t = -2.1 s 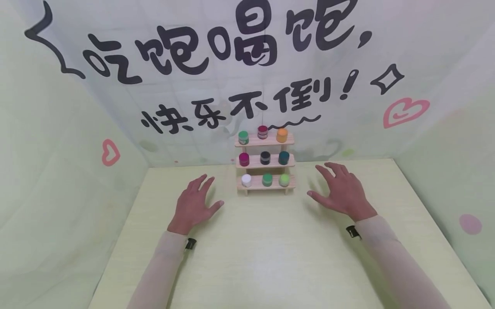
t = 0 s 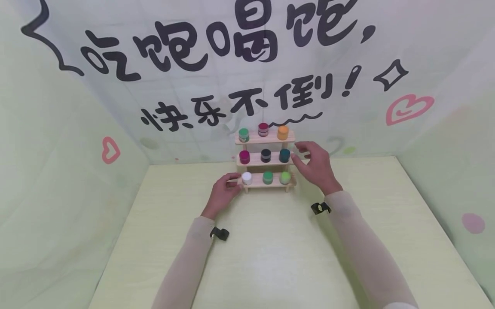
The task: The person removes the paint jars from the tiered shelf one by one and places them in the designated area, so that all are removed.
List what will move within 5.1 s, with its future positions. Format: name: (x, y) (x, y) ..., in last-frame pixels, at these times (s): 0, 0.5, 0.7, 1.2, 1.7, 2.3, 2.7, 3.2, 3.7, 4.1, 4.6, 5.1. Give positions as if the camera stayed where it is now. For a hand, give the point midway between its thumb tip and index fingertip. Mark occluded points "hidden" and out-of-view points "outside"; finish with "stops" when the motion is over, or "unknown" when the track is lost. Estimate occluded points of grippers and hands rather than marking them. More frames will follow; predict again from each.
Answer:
orange paint jar: (283, 132) (283, 132) (283, 132) (283, 131) (287, 133) (297, 141) (310, 149) (321, 162) (329, 169) (332, 170) (332, 177) (332, 184)
right hand: (296, 150) (293, 136) (290, 131) (284, 129) (288, 130) (298, 139) (311, 147) (323, 160) (331, 167) (334, 168) (334, 174) (335, 182)

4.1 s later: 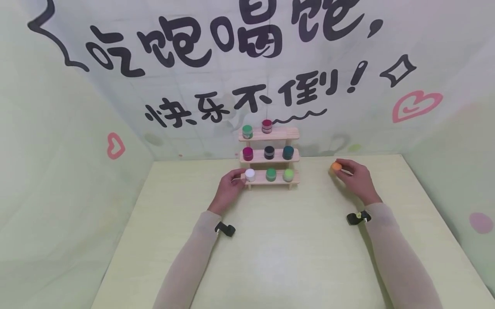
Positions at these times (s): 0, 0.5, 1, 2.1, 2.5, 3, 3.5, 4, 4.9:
orange paint jar: (336, 168) (336, 175) (336, 182) stops
right hand: (338, 166) (338, 172) (339, 180) (340, 166) (330, 157) (315, 148) (298, 137) (281, 125) (266, 125)

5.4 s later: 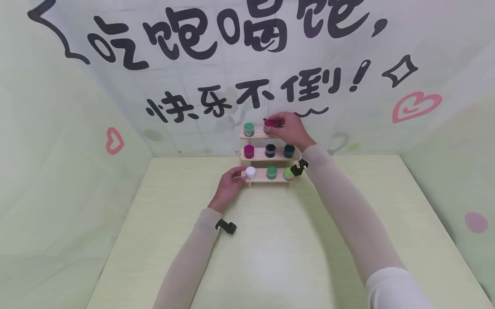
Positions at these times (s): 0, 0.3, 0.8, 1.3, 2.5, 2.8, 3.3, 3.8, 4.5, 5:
dark red paint jar: (268, 125) (270, 125) (273, 125) (280, 129) (315, 147) (322, 152) (335, 157) (345, 165) (354, 174) (351, 176)
right hand: (267, 124) (268, 124) (272, 123) (279, 127) (315, 146) (323, 150) (337, 156) (348, 164) (357, 173) (355, 176)

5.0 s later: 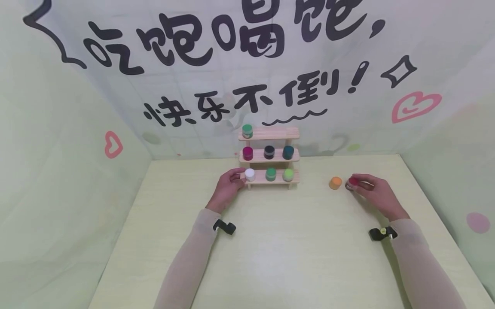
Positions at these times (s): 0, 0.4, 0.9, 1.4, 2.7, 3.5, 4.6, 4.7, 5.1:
right hand: (356, 182) (356, 181) (359, 174) (354, 168) (319, 146) (289, 135) (249, 127) stops

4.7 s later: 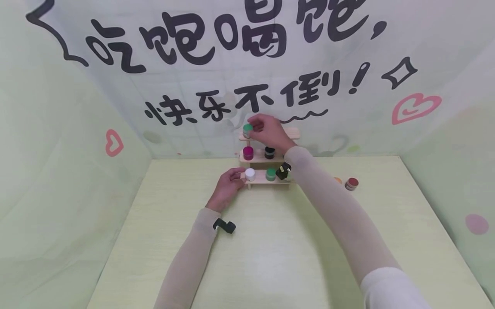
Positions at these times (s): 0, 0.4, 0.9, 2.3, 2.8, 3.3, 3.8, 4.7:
mint green paint jar: (247, 130) (249, 129) (258, 128) (298, 138) (311, 144) (324, 155) (343, 162) (367, 176)
right hand: (248, 127) (247, 129) (256, 126) (298, 136) (311, 142) (326, 154) (345, 161) (370, 175)

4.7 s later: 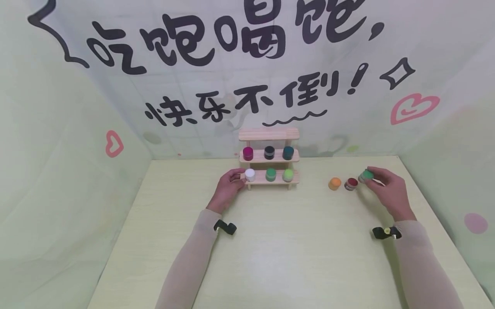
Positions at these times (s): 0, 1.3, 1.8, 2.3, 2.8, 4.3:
right hand: (370, 174) (373, 182) (378, 175) (375, 168) (360, 162) (303, 149)

